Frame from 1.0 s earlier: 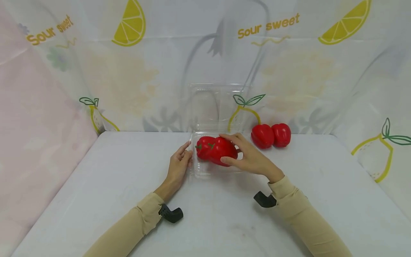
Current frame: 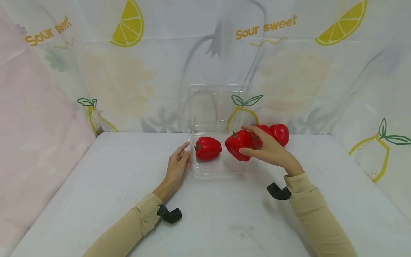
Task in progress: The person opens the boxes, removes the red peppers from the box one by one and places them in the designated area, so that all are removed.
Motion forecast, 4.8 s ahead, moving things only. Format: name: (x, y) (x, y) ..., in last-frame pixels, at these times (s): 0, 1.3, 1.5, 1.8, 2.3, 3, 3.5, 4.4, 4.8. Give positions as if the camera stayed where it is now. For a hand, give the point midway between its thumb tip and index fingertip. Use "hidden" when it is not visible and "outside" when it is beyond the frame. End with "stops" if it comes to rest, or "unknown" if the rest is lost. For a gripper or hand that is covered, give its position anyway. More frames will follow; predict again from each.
red bell pepper: (240, 146) (261, 150) (263, 150) (266, 149) (269, 151) (268, 154) stops
right hand: (238, 140) (263, 144) (264, 144) (267, 144) (269, 146) (267, 149) stops

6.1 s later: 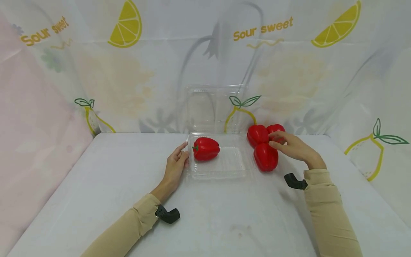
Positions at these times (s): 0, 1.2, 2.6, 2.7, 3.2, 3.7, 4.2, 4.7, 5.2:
red bell pepper: (206, 149) (206, 149) (205, 151) (205, 151) (206, 149) (207, 148) (208, 146) (211, 145) (220, 141)
right hand: (266, 141) (229, 149) (199, 157) (199, 157) (201, 153) (204, 150) (206, 145) (212, 142) (222, 139)

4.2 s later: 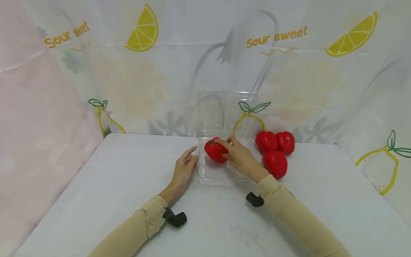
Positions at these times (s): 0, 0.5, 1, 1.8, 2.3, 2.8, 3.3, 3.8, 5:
red bell pepper: (217, 151) (220, 149) (229, 146) (245, 143) (254, 144) (262, 147) (269, 145) (278, 144) (294, 148)
right hand: (215, 149) (221, 147) (231, 144) (248, 141) (256, 142) (264, 143) (272, 140) (280, 139) (297, 143)

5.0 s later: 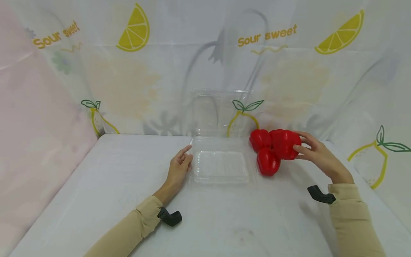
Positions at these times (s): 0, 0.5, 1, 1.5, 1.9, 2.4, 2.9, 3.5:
red bell pepper: (286, 145) (293, 149) (296, 155) (294, 159) (292, 162) stops
right hand: (290, 140) (296, 144) (299, 150) (297, 154) (293, 157) (290, 156) (289, 157) (295, 150)

